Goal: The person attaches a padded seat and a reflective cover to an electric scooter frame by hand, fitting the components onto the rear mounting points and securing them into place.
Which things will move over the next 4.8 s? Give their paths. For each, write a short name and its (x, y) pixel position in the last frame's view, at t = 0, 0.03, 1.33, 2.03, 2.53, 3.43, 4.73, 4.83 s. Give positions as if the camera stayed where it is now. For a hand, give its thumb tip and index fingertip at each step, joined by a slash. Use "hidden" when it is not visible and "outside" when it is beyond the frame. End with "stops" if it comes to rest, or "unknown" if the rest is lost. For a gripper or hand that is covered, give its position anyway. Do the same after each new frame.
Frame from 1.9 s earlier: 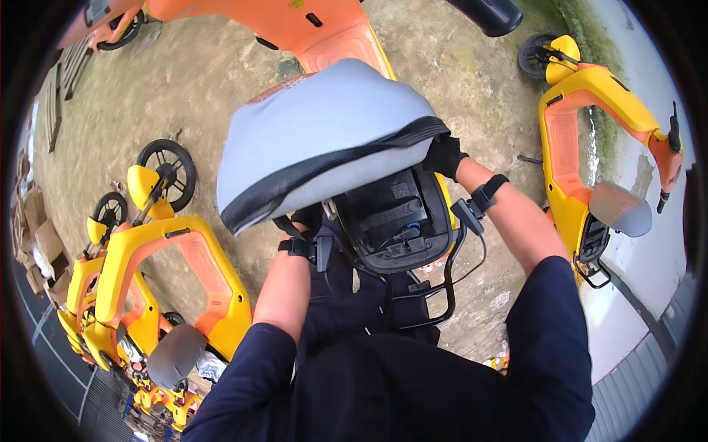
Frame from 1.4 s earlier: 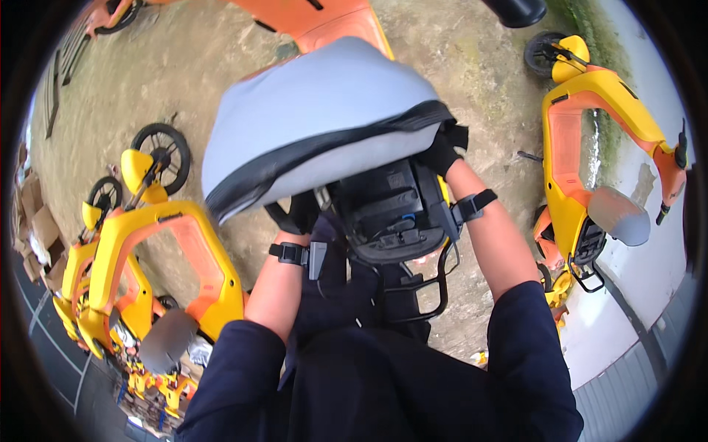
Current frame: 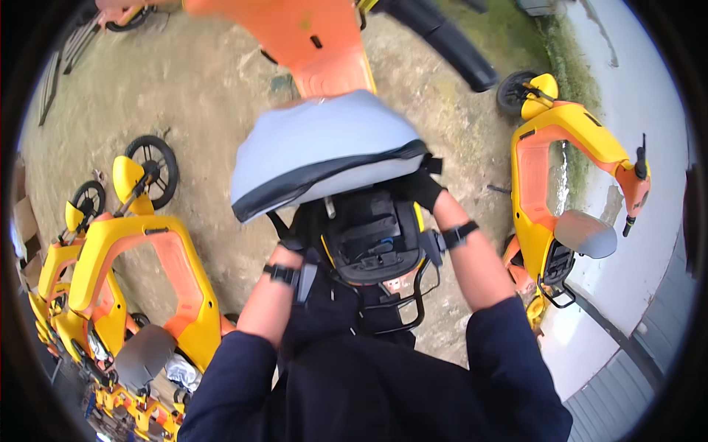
gray reflective seat cover: (326, 141) (327, 139) (352, 113) (323, 114) (328, 131) (312, 131) (307, 133) (317, 136)
padded scooter seat: (334, 171) (335, 171) (344, 161) (339, 159) (332, 172) (320, 175) (317, 168) (324, 169)
left hand: (334, 215)/(334, 202) (335, 219)/(337, 214) (296, 120)/(299, 111) (313, 130)/(315, 120) (332, 151)/(336, 136) (268, 182)/(247, 136) (278, 205)/(266, 205) (278, 214)/(265, 213)
right hand: (384, 176)/(389, 166) (384, 181)/(391, 175) (395, 153)/(410, 120) (354, 122)/(358, 100) (391, 172)/(401, 165) (351, 169)/(385, 109) (368, 154)/(376, 97) (381, 170)/(418, 111)

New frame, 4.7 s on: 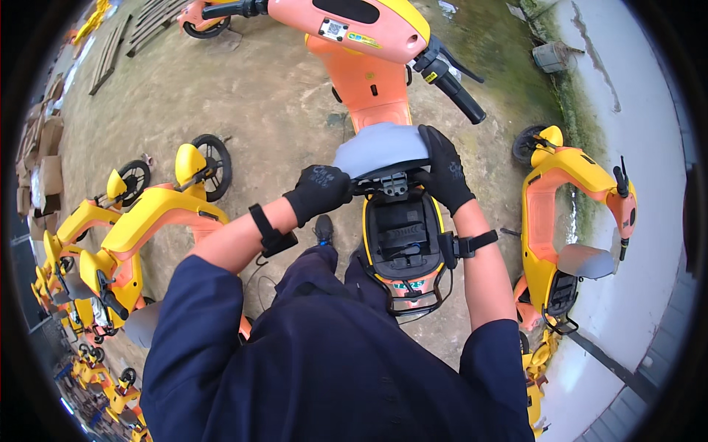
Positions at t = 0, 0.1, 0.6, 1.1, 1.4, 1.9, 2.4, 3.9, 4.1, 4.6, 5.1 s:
gray reflective seat cover: (382, 147) (388, 150) (382, 146) (371, 144) (367, 147) (373, 147) (393, 148) (388, 142) (386, 144) (391, 149) (400, 148)
padded scooter seat: (384, 171) (389, 172) (399, 173) (396, 170) (392, 167) (394, 165) (394, 169) (389, 164) (386, 164) (392, 167) (403, 170)
left hand: (351, 193)/(340, 193) (351, 198)/(340, 198) (422, 174)/(423, 133) (425, 163)/(431, 141) (430, 166)/(432, 142) (429, 176)/(437, 151) (348, 190)/(335, 178) (335, 169)/(330, 173) (329, 176)/(321, 179) (355, 194)/(338, 201) (404, 172)/(402, 133)
right hand: (418, 168)/(428, 131) (425, 180)/(452, 143) (456, 164)/(430, 175) (439, 149)/(438, 166) (435, 154)/(437, 166) (447, 157)/(445, 172) (376, 187)/(392, 177) (378, 171)/(380, 160) (372, 174)/(376, 159) unknown

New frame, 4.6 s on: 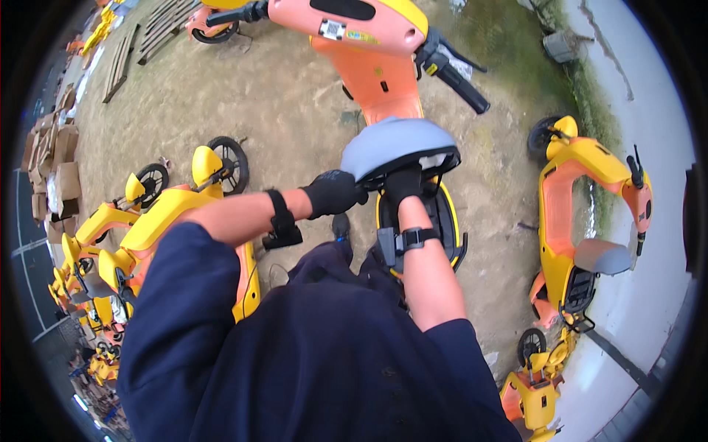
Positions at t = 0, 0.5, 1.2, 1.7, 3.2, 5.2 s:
gray reflective seat cover: (398, 144) (407, 142) (408, 150) (415, 144) (406, 152) (382, 150)
left hand: (364, 189)/(348, 196) (411, 166)/(408, 128) (395, 169)/(406, 139) (388, 170)/(396, 141) (332, 167)/(352, 194) (440, 168)/(443, 133)

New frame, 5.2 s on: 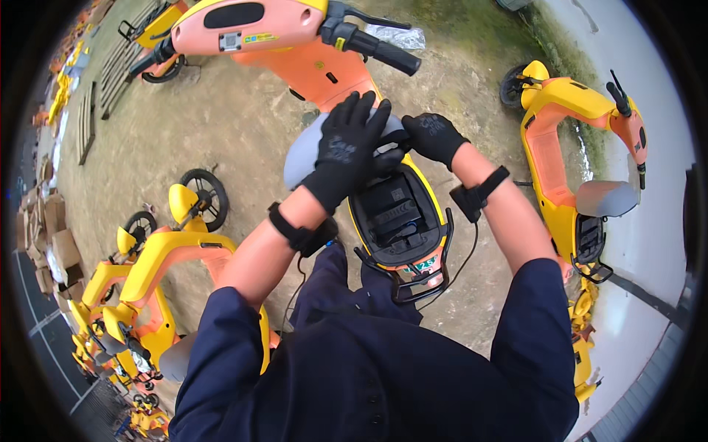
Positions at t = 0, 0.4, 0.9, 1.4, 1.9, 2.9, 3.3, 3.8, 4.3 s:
gray reflective seat cover: (326, 146) (328, 143) (325, 139) (327, 142) (341, 129) (344, 123) (346, 118) (358, 118) (357, 125)
padded scooter seat: (354, 160) (361, 158) (346, 157) (344, 157) (349, 157) (349, 153) (353, 146) (359, 145) (360, 150)
left hand: (389, 147)/(381, 108) (398, 143)/(389, 121) (398, 141)/(393, 130) (396, 155)/(405, 138) (326, 165)/(313, 164) (308, 159)/(309, 144) (323, 151)/(329, 130) (345, 126)/(329, 128) (354, 158)/(336, 155)
right hand: (406, 140)/(408, 133) (410, 129)/(413, 125) (407, 141)/(412, 139) (415, 148)/(432, 148) (377, 113)/(369, 138) (356, 144)/(360, 137) (327, 160)/(318, 144) (324, 149)/(326, 132) (321, 162)/(328, 145)

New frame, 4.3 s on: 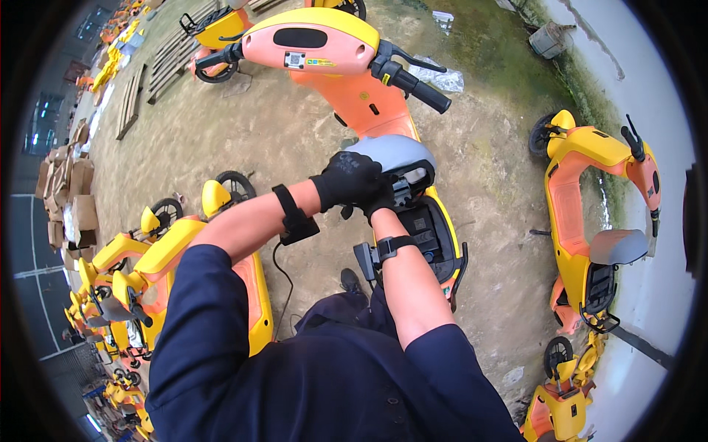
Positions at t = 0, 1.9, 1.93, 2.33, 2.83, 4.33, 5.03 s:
gray reflective seat cover: (391, 155) (390, 149) (383, 150) (385, 160) (385, 153) (416, 247) (419, 246)
padded scooter seat: (391, 178) (390, 175) (384, 175) (387, 182) (390, 178) (411, 247) (415, 249)
left hand: (384, 182)/(369, 178) (395, 168)/(383, 134) (392, 167)/(380, 133) (373, 171)/(369, 138) (375, 170)/(375, 132) (389, 206)/(384, 195) (374, 259)/(386, 263)
right hand: (353, 184)/(362, 170) (447, 155)/(421, 159) (443, 155)/(421, 159) (432, 170)/(430, 191) (425, 192)/(439, 183) (419, 194)/(429, 180) (467, 248)/(471, 245)

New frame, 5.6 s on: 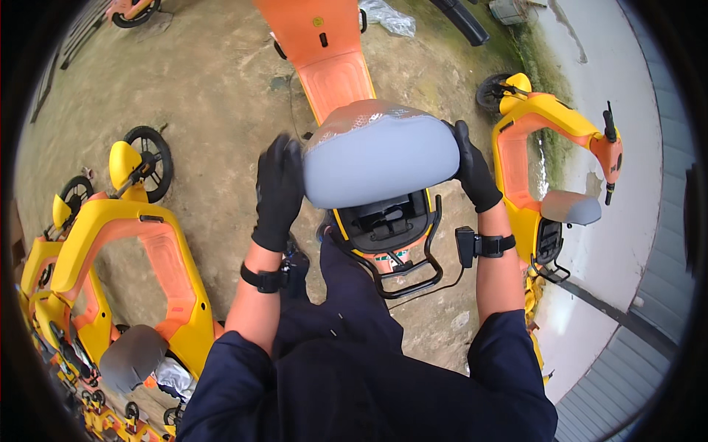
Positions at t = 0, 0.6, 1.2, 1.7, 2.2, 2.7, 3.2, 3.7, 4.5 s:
gray reflective seat cover: (379, 152) (397, 104) (357, 75) (338, 80) (332, 89) (335, 93) (340, 100) (347, 101) (345, 97)
padded scooter seat: (379, 164) (397, 117) (367, 104) (369, 120) stops
left hand: (309, 149)/(302, 147) (413, 139)/(392, 71) (328, 109)/(305, 63) (327, 157)/(320, 151) (342, 183)/(344, 177) (372, 153)/(374, 157) (359, 180)/(359, 160) (365, 179)/(368, 167) (381, 187)/(377, 166)
right hand: (461, 128)/(438, 133) (426, 97)/(419, 79) (418, 70)/(413, 62) (382, 137)/(388, 131) (393, 162)/(394, 153) (356, 190)/(360, 178) (403, 185)/(401, 183) (385, 188)/(384, 181) (395, 164)/(390, 160)

